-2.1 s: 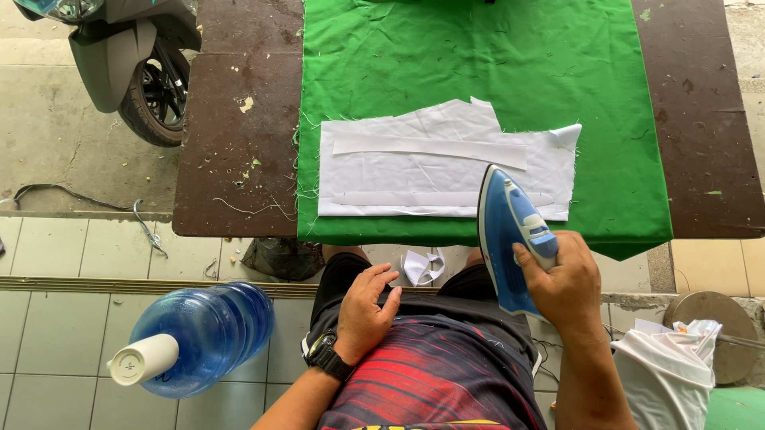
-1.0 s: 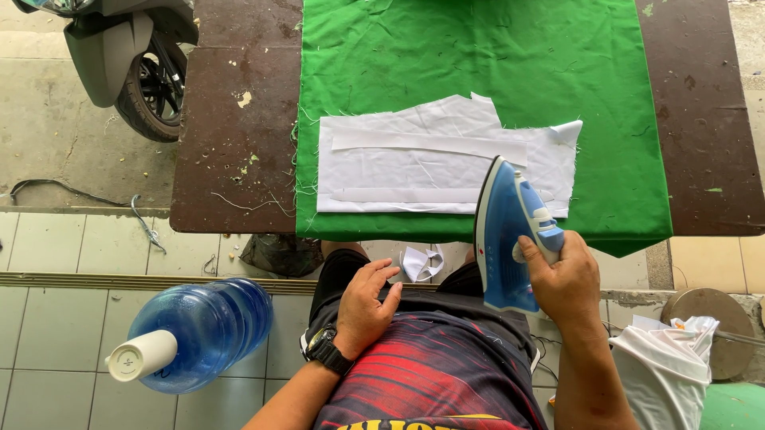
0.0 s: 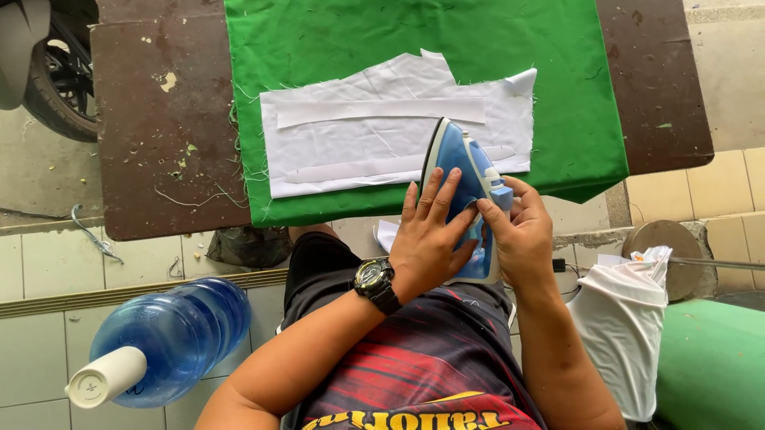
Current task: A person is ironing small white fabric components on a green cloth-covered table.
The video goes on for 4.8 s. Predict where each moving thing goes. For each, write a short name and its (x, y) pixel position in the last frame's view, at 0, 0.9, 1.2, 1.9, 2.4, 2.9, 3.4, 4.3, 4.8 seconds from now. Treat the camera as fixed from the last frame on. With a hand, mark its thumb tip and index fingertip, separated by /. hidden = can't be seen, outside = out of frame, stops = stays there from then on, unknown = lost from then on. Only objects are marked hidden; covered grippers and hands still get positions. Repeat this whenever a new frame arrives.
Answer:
blue and white iron: (467, 191) (458, 195) (544, 147) (484, 144) (469, 151) (401, 157) (370, 162) stops
left hand: (474, 236)/(478, 204) (464, 237)/(449, 203) (427, 220)/(417, 181) (437, 209)/(419, 166) (412, 207)/(395, 168) (332, 200)/(304, 174) (302, 188)/(268, 172) (331, 181)/(337, 180) (328, 183)/(334, 185)
right hand: (483, 199)/(499, 180) (475, 199)/(487, 176) (546, 144)/(558, 118) (483, 155)/(481, 132) (461, 168)/(459, 140) (389, 175)/(389, 148) (349, 175)/(360, 146) stops

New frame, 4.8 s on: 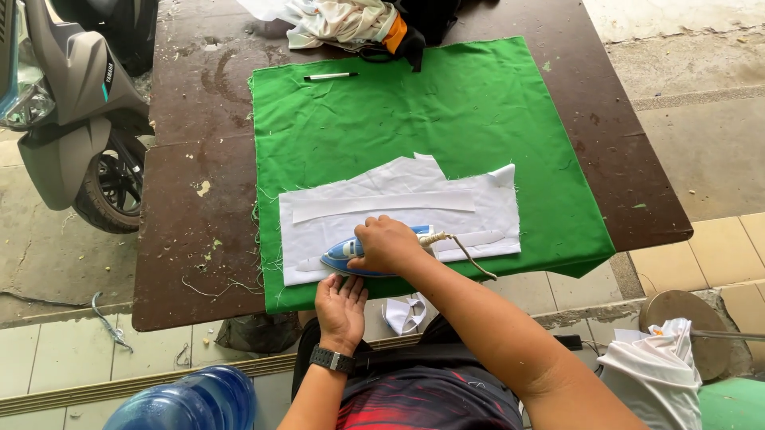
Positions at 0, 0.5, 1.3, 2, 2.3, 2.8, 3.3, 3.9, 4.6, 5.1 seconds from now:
blue and white iron: (375, 253) (374, 252) (389, 253) (398, 245) (434, 239) (423, 235) (367, 245) (332, 247) (321, 252) (358, 245)
narrow white strip with rounded ends: (466, 240) (466, 240) (466, 240) (466, 240) (466, 240) (466, 240) (466, 240) (466, 240) (466, 240) (447, 239)
left hand: (333, 272)/(339, 272) (327, 274)/(334, 272) (329, 277)/(336, 271) (327, 269)/(318, 246) (344, 274)/(331, 254) (339, 272)/(321, 249) (291, 269)/(270, 253) (285, 270)/(268, 253) (281, 273)/(258, 257) (338, 279)/(311, 253)
right hand: (348, 263)/(364, 239) (347, 264)/(362, 239) (351, 263)/(362, 240) (361, 244)/(358, 231) (400, 250)/(406, 225) (404, 245)/(414, 221) (348, 257)/(355, 230) (310, 260)/(318, 235) (296, 263)/(308, 241) (335, 257)/(345, 234)

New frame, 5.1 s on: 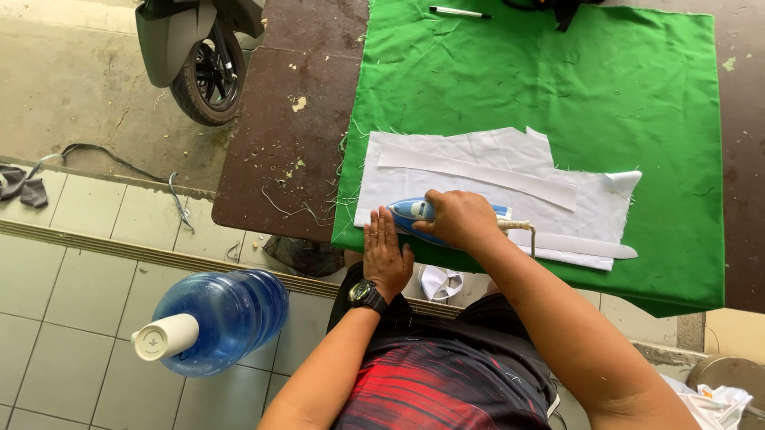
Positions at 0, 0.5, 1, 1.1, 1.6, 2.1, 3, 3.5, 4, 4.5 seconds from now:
blue and white iron: (442, 221) (498, 230) (500, 230) (504, 231) (593, 227) (718, 256) (685, 279) (623, 276) (631, 251) (628, 243)
narrow white strip with rounded ends: (532, 240) (599, 253) (599, 253) (599, 253) (502, 229) (489, 227) (485, 230) (471, 229) stops
left hand: (407, 245)/(390, 212) (434, 246)/(417, 213) (438, 249)/(419, 215) (444, 252)/(428, 217) (436, 257)/(422, 222) (484, 271)/(475, 227) (476, 272)/(469, 230) stops
right hand: (417, 226)/(431, 204) (473, 230)/(491, 214) (473, 230)/(490, 211) (478, 231)/(494, 210) (575, 219)/(598, 195) (709, 236)/(747, 223) (677, 266)/(708, 253) (615, 267)/(636, 248) (625, 246)/(647, 222) (623, 247)/(643, 216)

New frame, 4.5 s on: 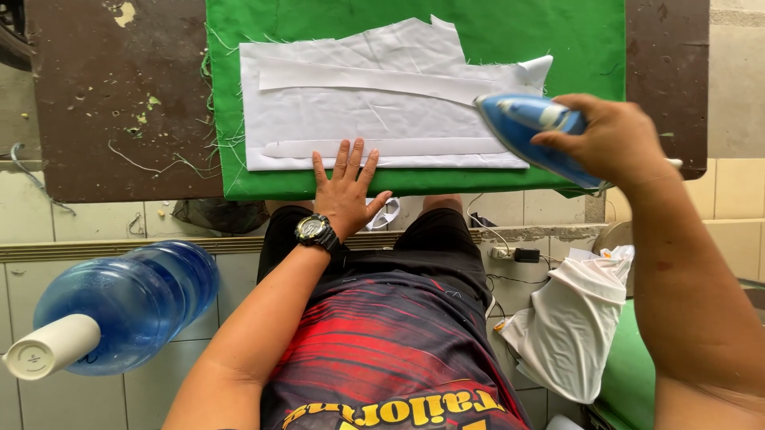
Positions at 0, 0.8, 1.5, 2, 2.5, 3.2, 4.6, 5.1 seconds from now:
blue and white iron: (540, 134) (483, 144) (451, 144) (419, 147) (369, 148) (327, 148) (356, 149) (377, 143)
left hand: (391, 194)/(376, 150) (389, 195)/(376, 153) (393, 192)/(376, 156) (352, 184)/(332, 153) (308, 182)/(285, 154) (296, 186)/(258, 159) (314, 187)/(277, 152) (312, 187)/(278, 153)
right hand: (536, 139)/(553, 101) (476, 159)/(480, 124) (437, 154)/(444, 123) (403, 161)/(410, 128) (351, 161)/(359, 128) (303, 160)/(312, 129) (333, 160)/(346, 130) (350, 157)/(366, 131)

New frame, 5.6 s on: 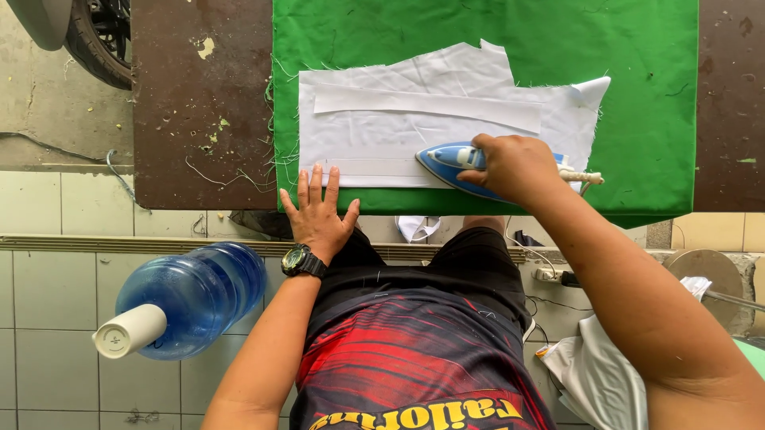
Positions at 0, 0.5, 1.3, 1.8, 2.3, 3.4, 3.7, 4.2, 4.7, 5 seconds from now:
blue and white iron: (484, 166) (536, 174) (474, 166) (548, 175) (578, 182) (457, 167) (494, 169) (560, 173) (513, 173) (468, 171)
right hand: (465, 178)/(479, 149) (515, 185)/(529, 158) (441, 183)/(457, 160) (522, 196)/(535, 167) (550, 198)/(559, 167) (419, 180)/(435, 156) (457, 183)/(473, 159) (534, 185)/(552, 155) (488, 186)/(503, 157) (439, 186)/(454, 157)

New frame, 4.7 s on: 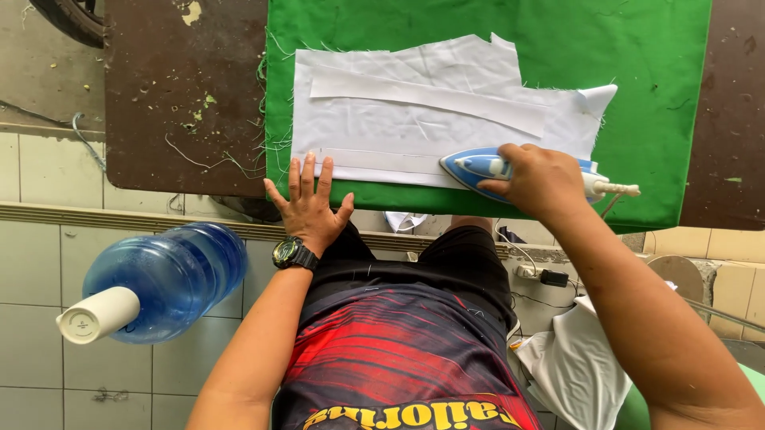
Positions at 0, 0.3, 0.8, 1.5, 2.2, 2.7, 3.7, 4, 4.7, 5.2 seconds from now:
blue and white iron: (512, 174) (466, 169) (408, 162) (360, 159) (385, 166) (356, 161) (380, 167) (382, 164) (450, 173) (522, 184)
left hand: (352, 194)/(329, 159) (352, 195)/(329, 159) (350, 194)/(321, 158) (300, 167)/(274, 153) (295, 170)/(274, 156) (287, 131)/(256, 116) (298, 131)/(250, 107) (298, 131)/(249, 107) (385, 201)/(361, 156) (382, 200)/(358, 154)
right hand: (485, 186)/(502, 157) (436, 182)/(453, 153) (374, 172)/(392, 147) (323, 169)/(342, 143) (352, 175)/(371, 150) (322, 172)/(341, 149) (342, 180)/(361, 154) (349, 178)/(368, 152) (421, 181)/(440, 152) (497, 186)/(517, 158)

